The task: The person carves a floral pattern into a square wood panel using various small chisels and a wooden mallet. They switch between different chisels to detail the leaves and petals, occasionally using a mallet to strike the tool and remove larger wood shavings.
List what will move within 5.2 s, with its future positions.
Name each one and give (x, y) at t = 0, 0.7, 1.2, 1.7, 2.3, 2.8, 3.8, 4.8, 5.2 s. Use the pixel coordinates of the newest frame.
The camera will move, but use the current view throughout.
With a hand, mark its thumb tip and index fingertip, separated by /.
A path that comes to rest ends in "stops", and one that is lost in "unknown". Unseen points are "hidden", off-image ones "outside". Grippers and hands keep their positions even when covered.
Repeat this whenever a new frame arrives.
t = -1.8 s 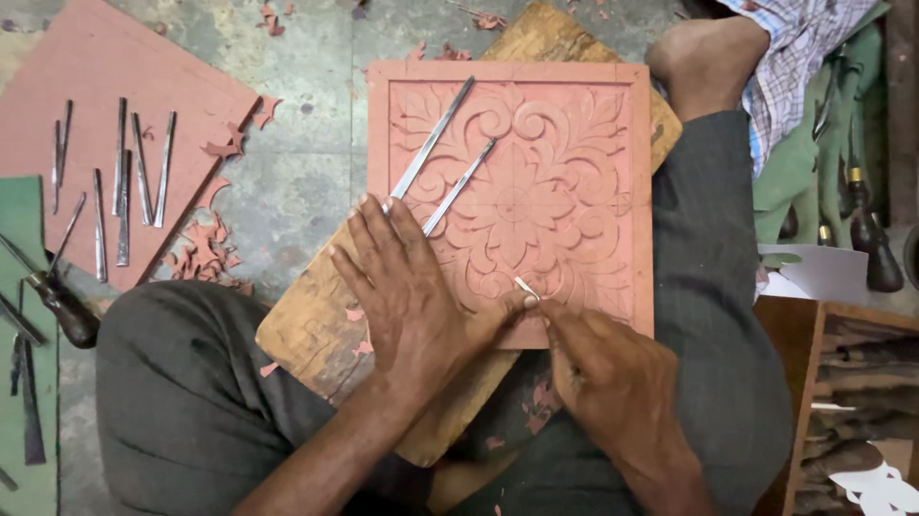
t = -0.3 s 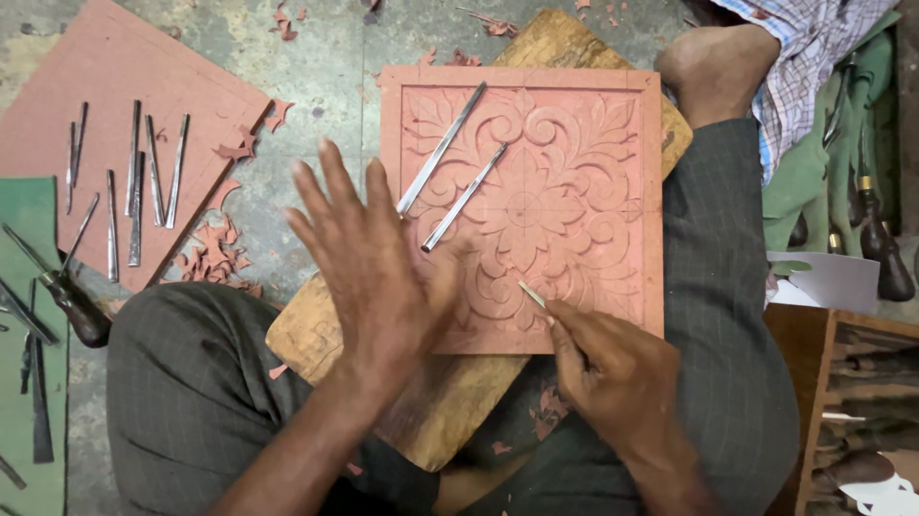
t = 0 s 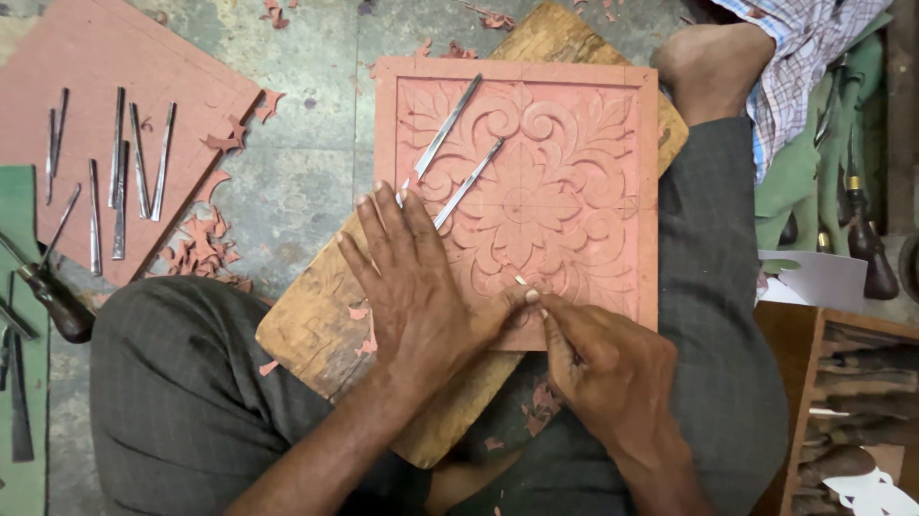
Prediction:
small narrow steel chisel: (533, 291) (534, 287) (526, 275) (536, 290) (532, 282) (547, 293) (535, 285) (549, 277) (524, 278)
left hand: (528, 296)/(401, 197) (528, 288)/(403, 196) (525, 286)/(403, 194) (535, 297)/(404, 197) (529, 283)/(408, 191) (517, 278)/(414, 187) (528, 286)/(413, 188) (499, 251)/(406, 180) (516, 276)/(409, 185)
right hand: (550, 319)/(548, 298) (552, 307)/(548, 289) (540, 289)/(535, 272) (559, 317)/(551, 298) (545, 296)/(538, 280) (568, 319)/(563, 297) (553, 307)/(549, 287) (559, 295)/(560, 271) (539, 301)/(535, 277)

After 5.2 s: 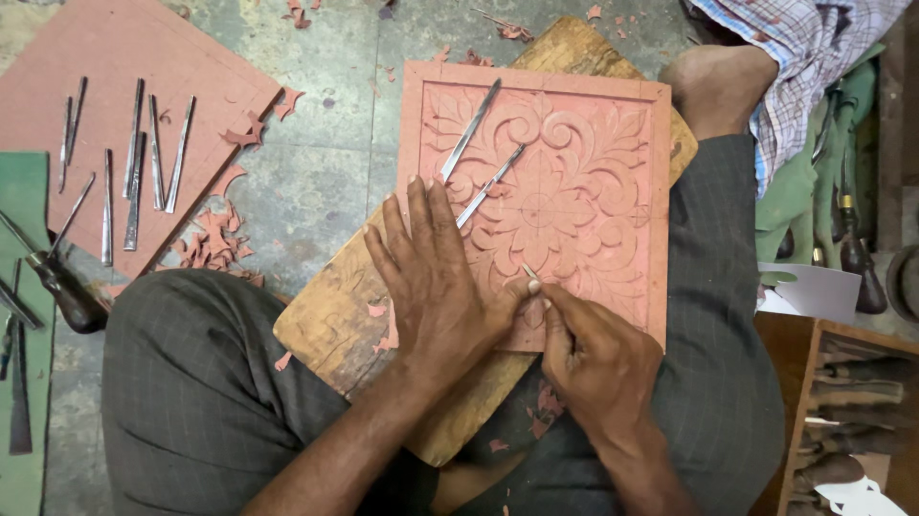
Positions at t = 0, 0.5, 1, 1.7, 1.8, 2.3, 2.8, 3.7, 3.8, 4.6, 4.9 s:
pink carved square panel: (533, 208) (533, 208) (533, 208) (533, 208) (533, 208) (533, 208) (533, 208) (533, 208) (533, 208) (533, 208) (558, 220)
worn wooden support board: (484, 241) (484, 241) (484, 241) (484, 241) (484, 241) (484, 241) (484, 241) (484, 241) (484, 241) (484, 241) (517, 249)
small narrow steel chisel: (537, 282) (529, 272) (532, 277) (529, 272) (524, 273) (534, 274) (585, 259) (554, 272) (550, 282) (635, 266) (647, 250)
long wide steel chisel: (468, 133) (468, 133) (468, 133) (468, 133) (468, 133) (468, 133) (468, 133) (468, 133) (468, 133) (468, 133) (498, 155)
slim steel chisel: (490, 186) (490, 186) (490, 186) (490, 186) (490, 186) (490, 186) (490, 186) (490, 186) (490, 186) (490, 186) (513, 206)
left hand: (528, 280)/(428, 186) (517, 273)/(432, 182) (527, 282)/(431, 185) (517, 272)/(434, 183) (512, 274)/(436, 186) (514, 275)/(436, 184) (496, 276)/(434, 185) (502, 290)/(444, 183) (523, 291)/(442, 185) (520, 301)/(430, 189) (432, 298)/(369, 250)
right hand: (551, 306)/(549, 282) (540, 294)/(539, 269) (552, 304)/(547, 281) (542, 299)/(536, 274) (535, 303)/(533, 271) (550, 298)/(547, 274) (595, 296)/(598, 257) (587, 303)/(573, 274) (585, 312)/(563, 277) (647, 294)/(654, 266) (651, 273)/(655, 252)

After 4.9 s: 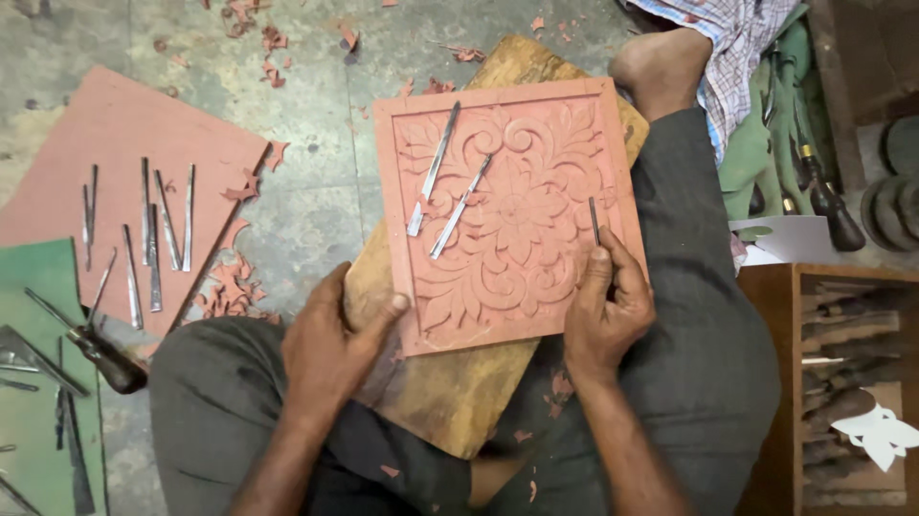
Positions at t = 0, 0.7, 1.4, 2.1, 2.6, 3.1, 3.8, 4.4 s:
pink carved square panel: (510, 214) (502, 196) (499, 201) (482, 256) stops
worn wooden support board: (481, 247) (510, 238) (512, 245) (476, 275) stops
small narrow steel chisel: (596, 229) (590, 138) (653, 121) (647, 206) (560, 329) (552, 305) (554, 297) (553, 291)
long wide steel chisel: (437, 162) (438, 222) (440, 234) (436, 320) stops
slim steel chisel: (461, 206) (484, 231) (487, 243) (493, 328) stops
left hand: (402, 302)/(341, 267) (484, 416)/(434, 358) (425, 30)/(379, 57) (361, 116)/(322, 109) (545, 323)/(503, 159) (553, 303)/(501, 162) (549, 293)/(501, 163) (553, 294)/(502, 161)
right hand: (603, 250)/(604, 230) (607, 152)/(602, 137) (651, 138)/(647, 130) (650, 245)/(660, 218) (558, 356)/(569, 325) (551, 327)/(555, 305) (552, 321)/(554, 300) (552, 311)/(557, 290)

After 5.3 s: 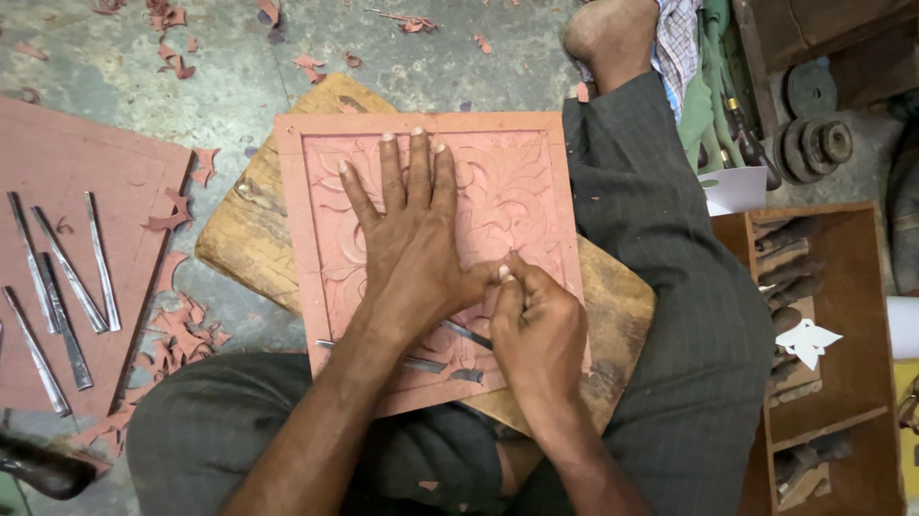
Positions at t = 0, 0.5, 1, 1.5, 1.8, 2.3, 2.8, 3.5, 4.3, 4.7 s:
small narrow steel chisel: (513, 267) (541, 291) (512, 269) (511, 262) (512, 269) (512, 283) (515, 267) (544, 260) (523, 252) (564, 228)
left hand: (512, 269)/(433, 146) (512, 239)/(435, 137) (503, 268)/(434, 145) (500, 261)/(435, 142) (501, 261)/(437, 144) (489, 216)/(433, 132) (510, 267)/(430, 149) (477, 221)/(433, 147) (520, 252)/(430, 153) (509, 246)/(428, 152)
right hand: (511, 278)/(504, 257) (540, 316)/(550, 281) (508, 294)/(512, 265) (504, 276)/(502, 266) (541, 273)/(552, 241) (516, 305)/(522, 282) (529, 294)/(527, 268) (569, 281)/(563, 253) (542, 274)/(535, 253) (586, 253)/(587, 227)

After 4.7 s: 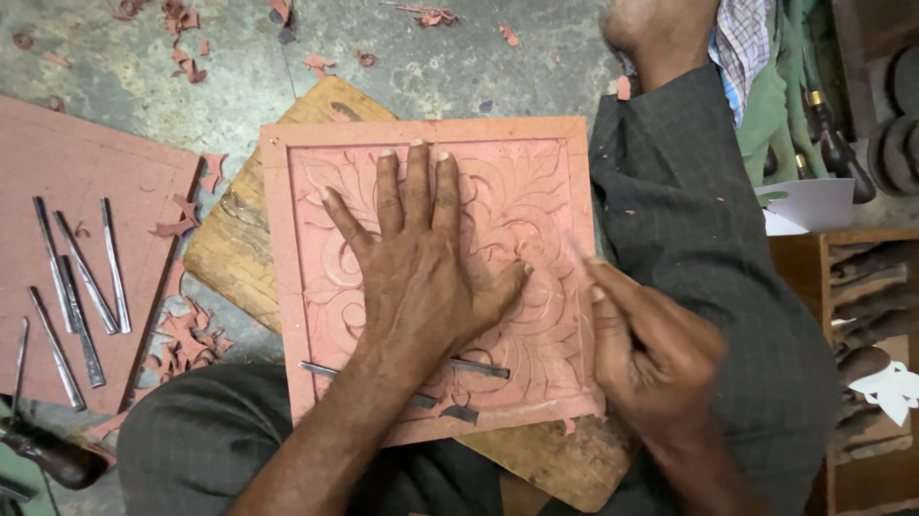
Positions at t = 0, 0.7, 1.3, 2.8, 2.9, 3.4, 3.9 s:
small narrow steel chisel: (583, 258) (537, 283) (545, 276) (525, 281) (528, 270) (543, 289) (549, 254)
left hand: (521, 270)/(437, 163) (535, 288)/(437, 167) (534, 288)/(437, 166) (436, 242)/(426, 171) (416, 248)/(397, 167) (489, 268)/(463, 203) (488, 269)/(478, 206)
right hand: (607, 288)/(610, 260) (564, 321)/(551, 290) (575, 300)/(569, 274) (547, 302)/(535, 277) (551, 304)/(537, 280) (565, 312)/(560, 282) (579, 281)/(573, 255)

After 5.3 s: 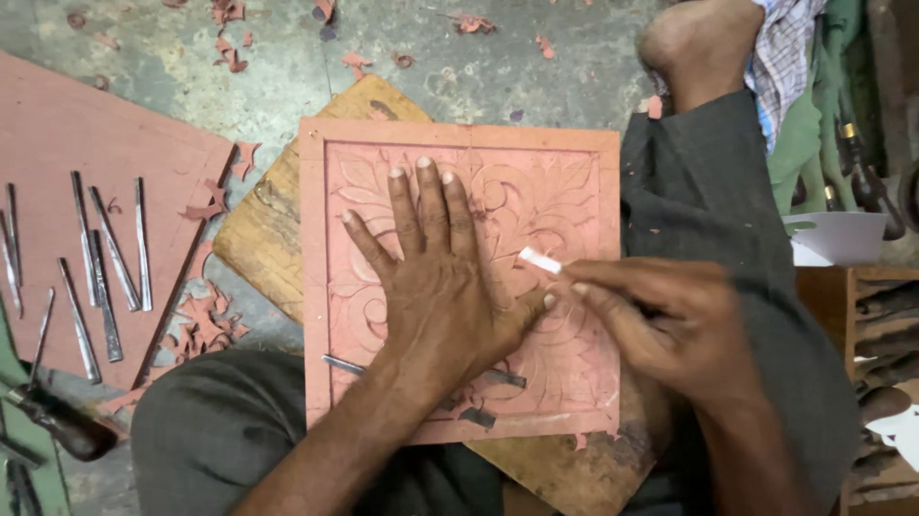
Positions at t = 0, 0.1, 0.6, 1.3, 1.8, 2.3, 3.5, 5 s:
small narrow steel chisel: (550, 265) (565, 260) (546, 278) (553, 284) (545, 281) (547, 273) (588, 253) (587, 380)
left hand: (548, 297)/(441, 185) (547, 299)/(439, 185) (550, 280)/(442, 181) (553, 286)/(442, 180) (541, 281)/(441, 177) (542, 270)/(443, 176) (537, 279)/(440, 174) (136, 246)/(84, 222)
right hand: (574, 299)/(565, 278) (597, 292)/(591, 266) (571, 304)/(566, 281) (577, 309)/(574, 283) (558, 305)/(558, 287) (568, 297)/(565, 269) (599, 288)/(594, 264) (586, 277)/(601, 251)

